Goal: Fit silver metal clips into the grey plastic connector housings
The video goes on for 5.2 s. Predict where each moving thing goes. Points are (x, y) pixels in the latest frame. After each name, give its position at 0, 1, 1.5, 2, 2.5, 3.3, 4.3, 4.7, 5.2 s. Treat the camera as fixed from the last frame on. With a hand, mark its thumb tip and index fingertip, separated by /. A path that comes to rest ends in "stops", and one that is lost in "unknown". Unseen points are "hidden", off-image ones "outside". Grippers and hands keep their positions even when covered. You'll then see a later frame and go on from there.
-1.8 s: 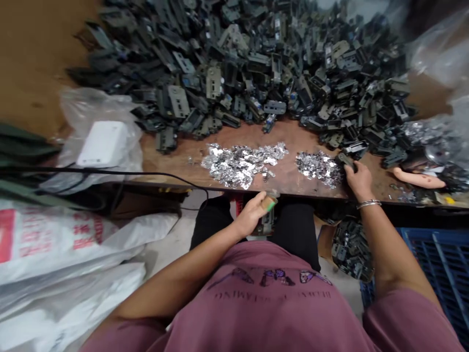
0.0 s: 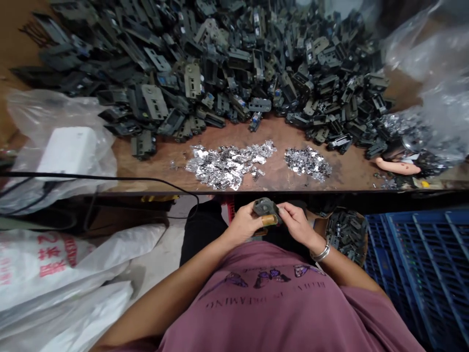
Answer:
grey plastic connector housing: (266, 208) (257, 197) (261, 207) (259, 211) (256, 212) (254, 211) (250, 202) (251, 209) (237, 211)
small silver metal clip: hidden (280, 182) (275, 201) (272, 208) (269, 210) hidden hidden hidden hidden
left hand: (276, 218)/(273, 209) (270, 204)/(262, 197) (274, 215)/(267, 199) (272, 221)/(266, 206) (268, 222)/(261, 209) (257, 211)/(256, 206) (261, 211)/(254, 202) (261, 221)/(251, 209) (244, 206)/(243, 210)
right hand: (280, 208)/(274, 211) (283, 183)/(283, 185) (276, 203)/(274, 208) (279, 212)/(270, 213) (273, 212)/(270, 215) (265, 202)/(261, 193) (258, 202)/(253, 201) (257, 211)/(250, 208) (261, 218)/(256, 218)

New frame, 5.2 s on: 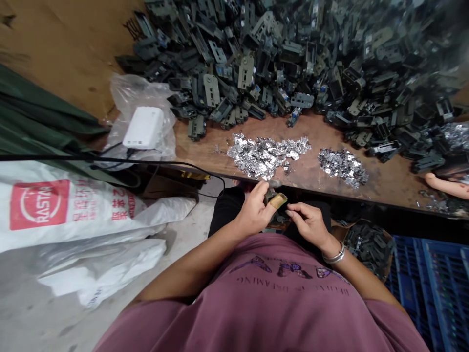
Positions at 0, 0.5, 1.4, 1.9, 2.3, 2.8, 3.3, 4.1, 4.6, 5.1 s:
grey plastic connector housing: (383, 150) (383, 150) (356, 158) (290, 196) (284, 201) (285, 198) (288, 192) (285, 203) (283, 203) (276, 203)
small silver metal clip: hidden hidden hidden hidden (314, 170) (311, 167) (305, 179) (296, 201) hidden hidden
right hand: (289, 212)/(285, 211) (317, 200)/(314, 196) (351, 166)/(353, 161) (328, 169)/(328, 163) (320, 177)/(318, 175) (313, 173)/(313, 176) (308, 181)/(306, 182) (302, 208)/(294, 210) (298, 200)/(295, 195) (292, 203)/(287, 196)

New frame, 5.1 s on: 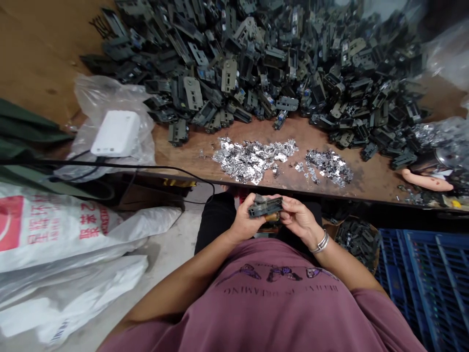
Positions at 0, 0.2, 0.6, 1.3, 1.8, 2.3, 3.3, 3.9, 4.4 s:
grey plastic connector housing: (265, 207) (267, 208) (262, 207) (265, 211) (268, 205) (268, 205) (250, 213) hidden hidden
small silver metal clip: hidden hidden hidden (287, 175) (273, 199) hidden hidden hidden hidden
left hand: (278, 218)/(267, 206) (272, 221)/(270, 204) (267, 204)/(270, 196) (274, 201)/(270, 200) (278, 212)/(277, 199) (274, 216)/(269, 208) (245, 190)/(257, 201) (265, 201)/(262, 212) (281, 210)/(279, 213)
right hand: (281, 206)/(276, 199) (281, 206)/(278, 195) (275, 177)/(277, 175) (288, 178)/(289, 180) (274, 203)/(274, 203) (276, 206)/(269, 206) (276, 213)/(271, 210) (287, 162)/(284, 157) (273, 122)/(287, 112)

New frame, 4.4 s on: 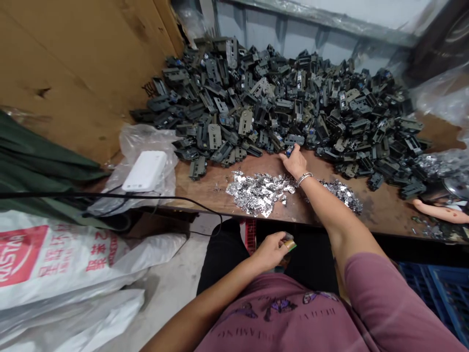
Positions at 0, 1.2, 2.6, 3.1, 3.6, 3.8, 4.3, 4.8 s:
grey plastic connector housing: (290, 151) (278, 231) (282, 245) (281, 243) (275, 251) (274, 245) (273, 247) (282, 246)
small silver metal clip: hidden (305, 210) (292, 244) hidden hidden hidden hidden hidden
small silver metal clip: hidden hidden hidden hidden hidden hidden (298, 206) (294, 218)
left hand: (293, 244)/(291, 246) (291, 235)/(284, 232) (292, 255)/(283, 243) (293, 253)/(282, 238) (278, 242)/(283, 240) (279, 237)/(282, 227) (283, 239)/(280, 234) (287, 241)/(287, 229)
right hand: (283, 155)/(295, 146) (307, 211)/(305, 211) (298, 250)/(289, 250) (294, 239)/(290, 235) (288, 237)/(281, 228) (288, 210)/(285, 205) (302, 207)/(301, 213) (295, 221)/(296, 223)

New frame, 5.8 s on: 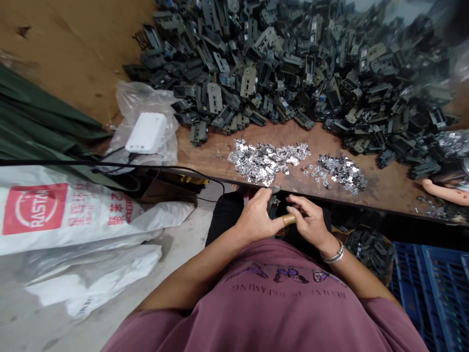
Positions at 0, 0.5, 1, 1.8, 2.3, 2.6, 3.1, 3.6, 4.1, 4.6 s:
grey plastic connector housing: (357, 144) (357, 144) (357, 144) (357, 144) (357, 144) (357, 144) (357, 144) (354, 143) (300, 194) (290, 195)
left hand: (291, 217)/(278, 205) (278, 205)/(273, 207) unknown
right hand: (291, 208)/(285, 199) (285, 217)/(280, 216) (286, 217)/(281, 217) (283, 219)/(280, 223) (285, 221)/(279, 222) (286, 221)/(279, 221) (337, 174)/(335, 171) (353, 150)/(361, 145) (308, 191)/(305, 185) (301, 173)/(300, 175)

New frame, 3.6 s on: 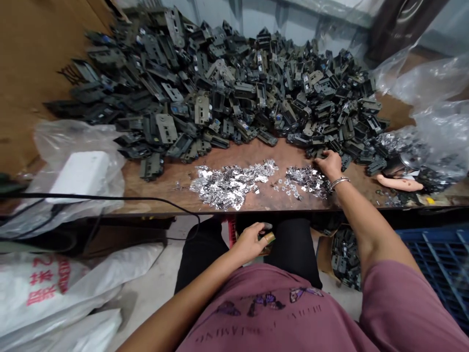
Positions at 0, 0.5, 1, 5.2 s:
grey plastic connector housing: (316, 154) (269, 216) (259, 218) hidden
left hand: (272, 234)/(273, 229) (271, 222)/(266, 221) (271, 220)/(267, 215) (210, 261)/(207, 262)
right hand: (317, 159)/(323, 154) (277, 209)/(275, 204) (272, 190)/(272, 192) unknown

